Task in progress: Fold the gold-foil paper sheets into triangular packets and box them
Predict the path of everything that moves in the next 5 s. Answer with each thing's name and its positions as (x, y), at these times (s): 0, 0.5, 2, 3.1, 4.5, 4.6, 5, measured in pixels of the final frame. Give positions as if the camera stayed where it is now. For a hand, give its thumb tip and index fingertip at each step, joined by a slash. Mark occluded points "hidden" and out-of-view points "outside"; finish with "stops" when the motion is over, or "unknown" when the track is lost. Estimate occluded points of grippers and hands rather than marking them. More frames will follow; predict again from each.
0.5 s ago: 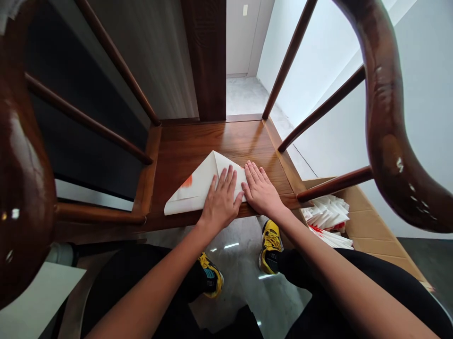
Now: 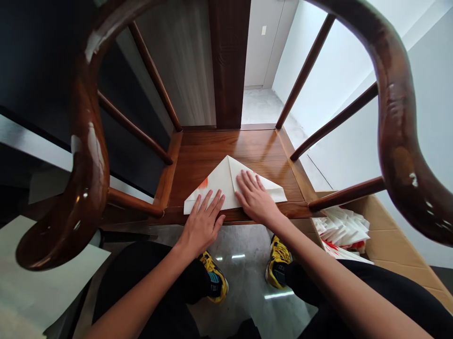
white paper sheet with orange and gold foil: (231, 186) (231, 185) (232, 178) (229, 177) (248, 182) (241, 180) (244, 174)
left hand: (223, 216)/(226, 196) (233, 214)/(230, 194) (237, 216)/(243, 214) (238, 205)/(231, 212) (227, 199)/(219, 173) (247, 217)/(245, 189) (226, 192)/(237, 183)
right hand: (238, 192)/(239, 176) (228, 187)/(227, 171) (260, 218)/(252, 216) (252, 212)/(253, 201) (251, 220)/(260, 193) (249, 223)/(260, 192) (264, 221)/(249, 208)

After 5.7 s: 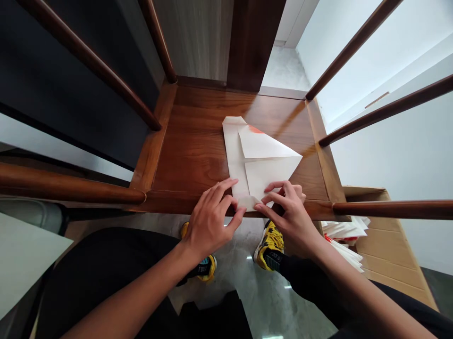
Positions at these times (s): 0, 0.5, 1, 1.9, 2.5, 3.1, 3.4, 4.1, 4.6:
white paper sheet with orange and gold foil: (255, 160) (248, 160) (251, 160) (258, 158) (280, 173) (281, 170) (281, 173) (280, 176) (278, 177)
left hand: (241, 207)/(238, 210) (236, 206)/(234, 211) (233, 201)/(232, 205) (255, 231)/(255, 200) (241, 186)/(236, 166) (234, 176)/(233, 158) (228, 173)/(222, 152) (223, 163)/(228, 155) (218, 177)/(235, 160)
right hand: (257, 202)/(261, 207) (251, 197)/(262, 202) (250, 193)/(262, 201) (258, 194)/(259, 190) (252, 218)/(237, 197) (251, 179)/(235, 177) (242, 174)/(235, 175) (239, 166)/(243, 168) (241, 172)/(236, 166)

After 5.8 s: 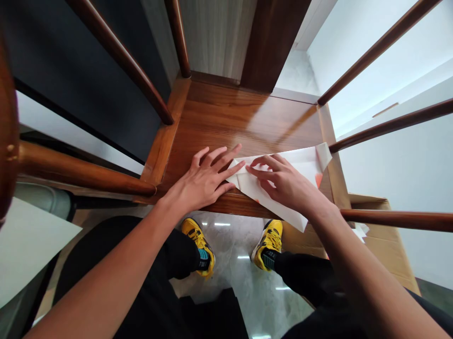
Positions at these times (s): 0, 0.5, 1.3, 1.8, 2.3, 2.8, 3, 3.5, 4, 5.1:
white paper sheet with orange and gold foil: (285, 177) (283, 175) (282, 181) (285, 172) (292, 173) (288, 174) (290, 173) (285, 172) (289, 167) (294, 174)
left hand: (233, 184)/(247, 162) (232, 187)/(245, 167) (256, 209)/(265, 206) (264, 188)/(273, 192) (280, 194)/(288, 185) (281, 184)/(284, 181) (278, 187)/(287, 186) (288, 198)/(280, 192) (270, 192)/(278, 189) (259, 217)/(278, 192)
right hand: (264, 178)/(243, 171) (250, 194)/(244, 174) (282, 212)/(270, 207) (301, 198)/(292, 196) (302, 197)/(302, 187) (306, 193)/(307, 191) (312, 194)/(309, 197) (299, 198)/(301, 196) (297, 199)/(286, 196) (292, 205)/(288, 196)

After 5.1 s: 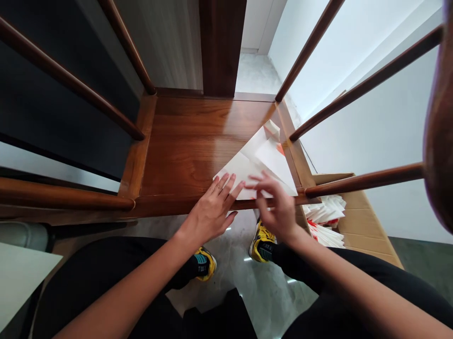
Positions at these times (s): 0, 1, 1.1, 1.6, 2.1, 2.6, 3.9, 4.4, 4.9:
white paper sheet with orange and gold foil: (258, 168) (221, 162) (214, 157) stops
left hand: (237, 212)/(247, 186) (208, 192)/(226, 186) (225, 193)/(230, 185) (237, 198)/(235, 192) (243, 201)/(236, 191) (245, 195)/(236, 190) (240, 193)/(239, 176) (234, 193)/(248, 187) (233, 209)/(250, 187)
right hand: (259, 195)/(253, 187) (261, 189)/(257, 180) (255, 191)/(252, 181) (261, 194)/(258, 194) (253, 198)/(252, 199) (250, 199)/(252, 199) (248, 197)/(252, 197) (244, 196)/(251, 193) (249, 195)/(244, 196)

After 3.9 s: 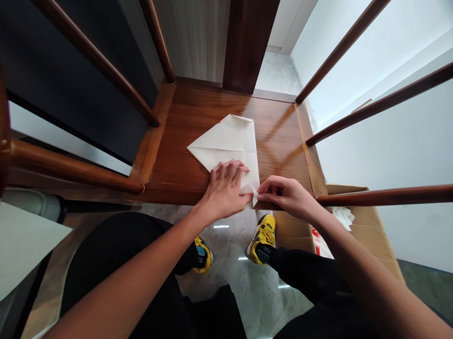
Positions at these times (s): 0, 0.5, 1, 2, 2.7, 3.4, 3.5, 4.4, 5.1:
white paper sheet with orange and gold foil: (230, 153) (230, 153) (229, 152) (236, 160) (253, 155) (251, 151) (250, 148) (250, 174) (242, 177)
left hand: (248, 191)/(249, 173) (242, 189)/(258, 185) (239, 206)/(259, 186) (230, 207)/(251, 192) (250, 173)/(255, 170) (257, 172)/(260, 171) (252, 172)/(255, 174) (209, 165)/(216, 157) (211, 184)/(206, 166)
right hand: (256, 195)/(260, 196) (252, 194)/(259, 192) (258, 194)/(252, 194) (256, 214)/(247, 204) (278, 174)/(276, 174) (271, 176)/(277, 168) (276, 179)/(271, 183) (285, 180)/(280, 170) (280, 189)/(281, 171)

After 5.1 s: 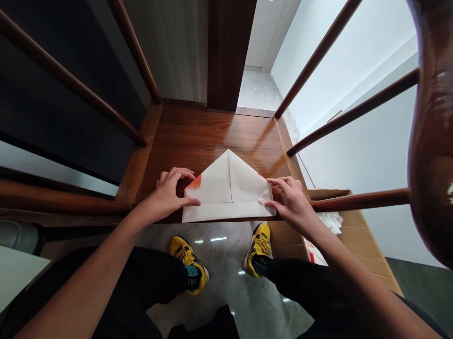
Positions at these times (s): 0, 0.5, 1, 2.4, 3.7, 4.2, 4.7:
white paper sheet with orange and gold foil: (229, 191) (231, 184) (232, 185) (233, 195) (232, 178) (235, 177) (237, 178)
left hand: (199, 201)/(194, 183) (201, 202)/(193, 195) (193, 191)/(206, 192) (198, 187)/(191, 177) (193, 192)/(189, 180) (242, 206)/(248, 186) (244, 208)/(253, 188)
right hand: (267, 200)/(266, 183) (266, 195)/(266, 183) (274, 195)/(263, 192) (268, 183)/(270, 178) (269, 194)/(274, 195) (272, 189)/(278, 187) (283, 193)/(283, 187)

